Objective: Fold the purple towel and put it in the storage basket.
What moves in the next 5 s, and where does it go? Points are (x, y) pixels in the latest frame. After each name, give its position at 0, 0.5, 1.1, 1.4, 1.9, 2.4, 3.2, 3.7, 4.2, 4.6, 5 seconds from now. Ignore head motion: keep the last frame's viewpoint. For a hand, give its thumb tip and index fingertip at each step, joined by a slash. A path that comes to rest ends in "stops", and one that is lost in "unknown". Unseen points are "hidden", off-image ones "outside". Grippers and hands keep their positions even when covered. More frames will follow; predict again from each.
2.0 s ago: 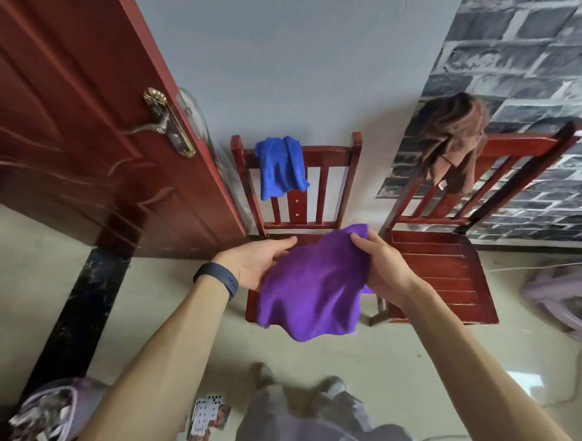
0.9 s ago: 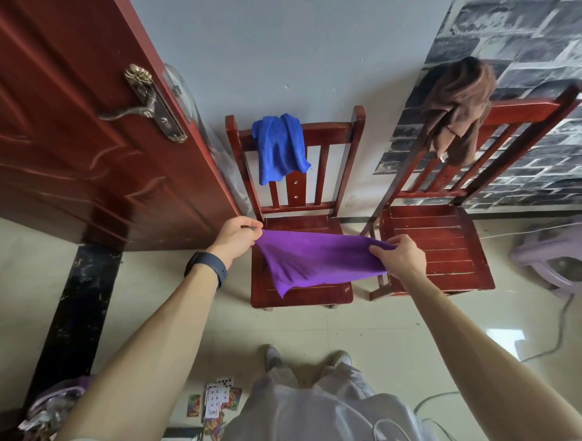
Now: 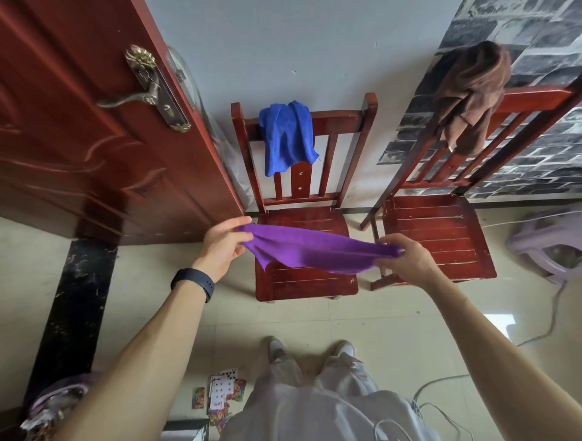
purple towel: (316, 251) (306, 288) (305, 248) (303, 248) (303, 252) (303, 251) (302, 253) (302, 241) stops
left hand: (252, 238)/(253, 220) (240, 271)/(243, 271) (261, 214)/(255, 218) (262, 211)/(260, 209) (272, 291)/(263, 295) (263, 293)/(261, 295) (266, 290)/(265, 291) (255, 260)/(255, 260) (261, 273)/(259, 274) (270, 276)/(265, 277) (268, 272)/(265, 272)
right hand: (377, 262)/(375, 246) (378, 273)/(374, 265) (354, 217)/(354, 217) (343, 212)/(344, 206) (344, 287)/(353, 291) (352, 291)/(355, 293) (350, 295)/(348, 297) (354, 254)/(353, 258) (345, 275)/(348, 274) stops

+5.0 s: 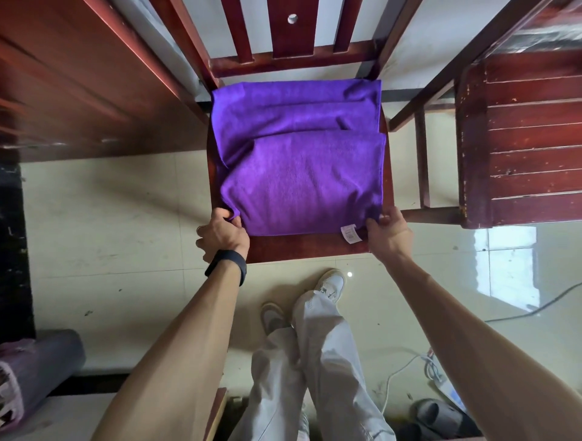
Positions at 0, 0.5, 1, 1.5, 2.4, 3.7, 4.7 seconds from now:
purple towel: (299, 159) (302, 157) (329, 276) (354, 404) (348, 380) (309, 222) (307, 186)
left hand: (234, 218)/(230, 217) (226, 213)/(229, 223) (155, 255)/(139, 244) (100, 415)/(139, 383) (38, 355)/(44, 328) (221, 298)/(214, 299) (225, 143)/(222, 147)
right hand: (370, 219)/(376, 216) (382, 222)/(383, 222) (522, 258)/(524, 267) outside/(560, 358) outside (417, 293)/(409, 289) (391, 142)/(387, 145)

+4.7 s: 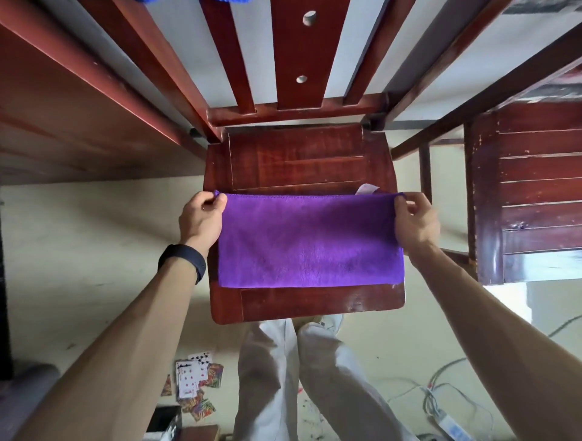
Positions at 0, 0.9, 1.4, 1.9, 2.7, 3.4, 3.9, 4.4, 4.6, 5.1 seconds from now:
purple towel: (311, 240) (306, 240) (309, 242) (302, 246) (304, 295) (307, 271) (307, 256) stops
left hand: (223, 193)/(220, 195) (273, 238)/(264, 204) (240, 217)/(239, 201) (274, 321)/(259, 328) (262, 377)/(249, 360) (270, 251)/(259, 270) (265, 216)/(257, 229) (294, 253)/(290, 225) (296, 260)/(299, 227) (262, 245)/(238, 216)
right hand: (402, 197)/(397, 196) (343, 228)/(364, 204) (329, 268)/(351, 244) (325, 235)/(340, 206) (344, 379)/(354, 366) (354, 254)/(355, 270) (350, 213)/(351, 227) (323, 243)/(334, 225) (312, 252)/(319, 223) (343, 251)/(365, 239)

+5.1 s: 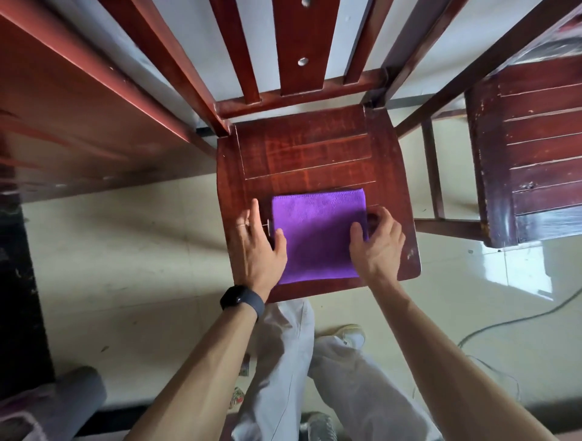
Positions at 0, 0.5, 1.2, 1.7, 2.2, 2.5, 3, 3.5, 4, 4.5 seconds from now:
purple towel: (319, 235) (324, 237) (552, 338) hidden hidden hidden hidden hidden outside outside
left hand: (278, 228)/(254, 203) (289, 236)/(285, 235) (446, 307)/(449, 248) unknown
right hand: (356, 226)/(377, 214) (358, 233)/(359, 224) outside unknown

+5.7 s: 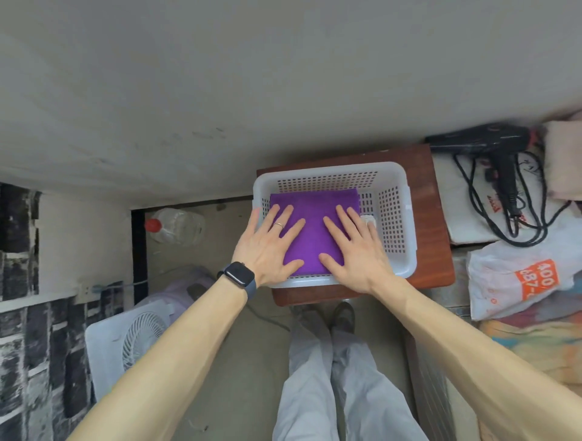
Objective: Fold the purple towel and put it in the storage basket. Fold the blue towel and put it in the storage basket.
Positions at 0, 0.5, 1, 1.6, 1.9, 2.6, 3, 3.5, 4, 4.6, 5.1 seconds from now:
left hand: (304, 258)/(302, 216) (305, 253)/(301, 206) (292, 255)/(289, 216) outside outside unknown
right hand: (321, 253)/(327, 216) (325, 244)/(327, 208) (327, 251)/(327, 219) outside outside unknown

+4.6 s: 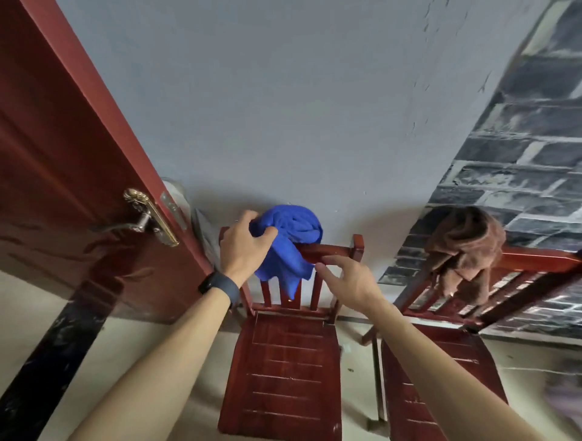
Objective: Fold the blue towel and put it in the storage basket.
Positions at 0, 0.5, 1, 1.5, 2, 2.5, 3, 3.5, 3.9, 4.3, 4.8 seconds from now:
blue towel: (287, 246) (281, 358) (248, 372) (235, 348) (243, 407) (285, 365) (288, 350) (298, 389) (282, 425) (284, 383) (276, 357)
left hand: (269, 229)/(263, 223) (256, 375)/(254, 331) (199, 360)/(201, 365) (152, 363)/(154, 381) (221, 367)/(230, 366) (240, 367)/(256, 380) (192, 308)/(195, 314) (213, 409)/(200, 414) (222, 375)/(222, 369) (197, 348)/(199, 333) (187, 336)/(188, 305)
right hand: (318, 262)/(322, 259) (275, 342)/(292, 344) (253, 372)/(256, 379) (371, 326)/(373, 319) (241, 375)/(254, 371) (303, 358)/(296, 345) (390, 366)/(382, 355) (381, 356)/(370, 361) (389, 415)/(377, 405) (368, 424)/(362, 419) (384, 349)/(384, 354)

